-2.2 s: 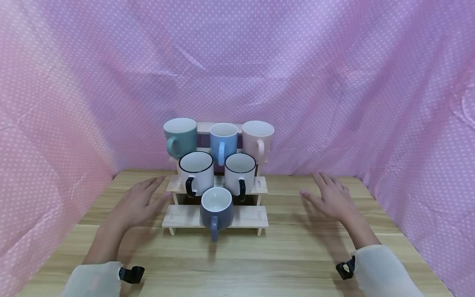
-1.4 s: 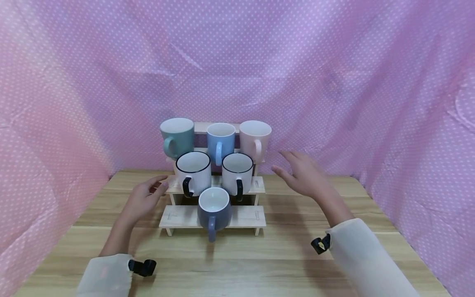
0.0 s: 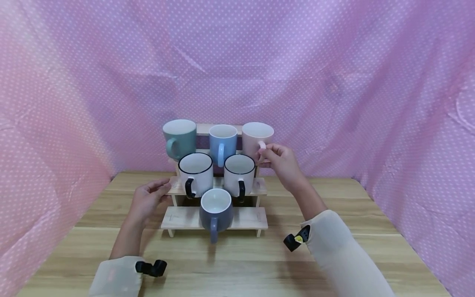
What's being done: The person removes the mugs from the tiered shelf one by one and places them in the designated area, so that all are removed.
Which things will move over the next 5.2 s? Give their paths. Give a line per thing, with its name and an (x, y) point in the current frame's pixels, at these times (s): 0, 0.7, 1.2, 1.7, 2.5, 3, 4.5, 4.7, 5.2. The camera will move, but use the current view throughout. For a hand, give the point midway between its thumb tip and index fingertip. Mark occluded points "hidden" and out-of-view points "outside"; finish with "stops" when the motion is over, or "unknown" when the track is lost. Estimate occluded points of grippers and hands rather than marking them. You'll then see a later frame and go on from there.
pale pink mug: (256, 141) (274, 144) (318, 153) (337, 173) (334, 177) (338, 179) stops
right hand: (258, 153) (294, 149) (332, 160) (349, 175) (347, 183) (351, 182) (255, 149) (243, 150) (220, 156)

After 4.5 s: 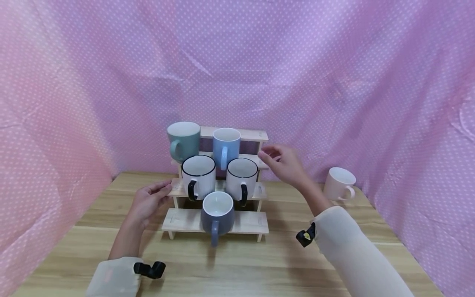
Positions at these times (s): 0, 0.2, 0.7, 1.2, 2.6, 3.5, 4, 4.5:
light blue mug: (226, 147) (226, 147) (226, 147) (226, 145) (221, 145) (237, 133) (267, 128) (300, 135)
right hand: (258, 153) (246, 153) (224, 158) (221, 158) (220, 152) (237, 140) (268, 136) (303, 144)

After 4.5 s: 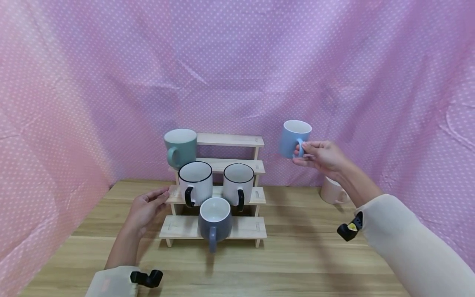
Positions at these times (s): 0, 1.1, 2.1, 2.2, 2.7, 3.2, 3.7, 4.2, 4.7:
light blue mug: (295, 139) (310, 172) (310, 186) (310, 186) (308, 185) (313, 185) stops
right hand: (298, 148) (314, 184) (318, 198) (317, 198) (318, 198) (321, 192) (303, 162) (270, 144) (236, 136)

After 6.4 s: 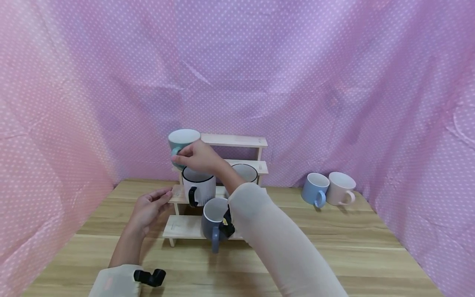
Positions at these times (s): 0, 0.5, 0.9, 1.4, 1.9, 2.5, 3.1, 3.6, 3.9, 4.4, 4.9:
green mug: (183, 147) (184, 146) (184, 146) (185, 147) (185, 148) (184, 145) (191, 135) (208, 128) (224, 126) (267, 126) (298, 139)
right hand: (169, 161) (167, 166) (167, 162) (173, 157) (172, 152) (176, 151) (190, 143) (210, 135) (226, 133) (271, 134) (301, 146)

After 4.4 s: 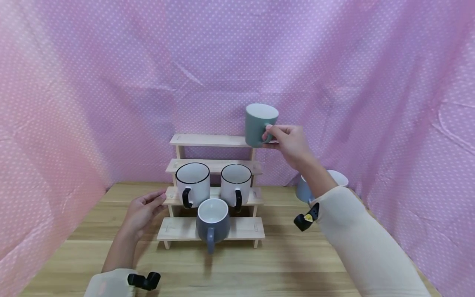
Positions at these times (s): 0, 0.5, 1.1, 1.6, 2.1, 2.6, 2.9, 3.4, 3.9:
green mug: (260, 125) (291, 138) (293, 164) (292, 177) (288, 183) stops
right hand: (264, 133) (294, 145) (297, 171) (295, 186) (292, 191) (290, 193) (289, 193) (289, 194) (296, 192)

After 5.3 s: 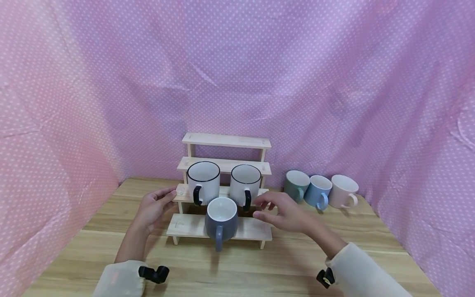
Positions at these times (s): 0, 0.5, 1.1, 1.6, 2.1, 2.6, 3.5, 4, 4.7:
white mug with black rim and handle: (245, 185) (245, 185) (245, 186) (246, 187) (247, 187) (253, 188) (285, 189) (314, 191) (350, 204)
right hand: (252, 212) (245, 216) (246, 212) (255, 204) (261, 201) (272, 199) (308, 202) (340, 205) (373, 222)

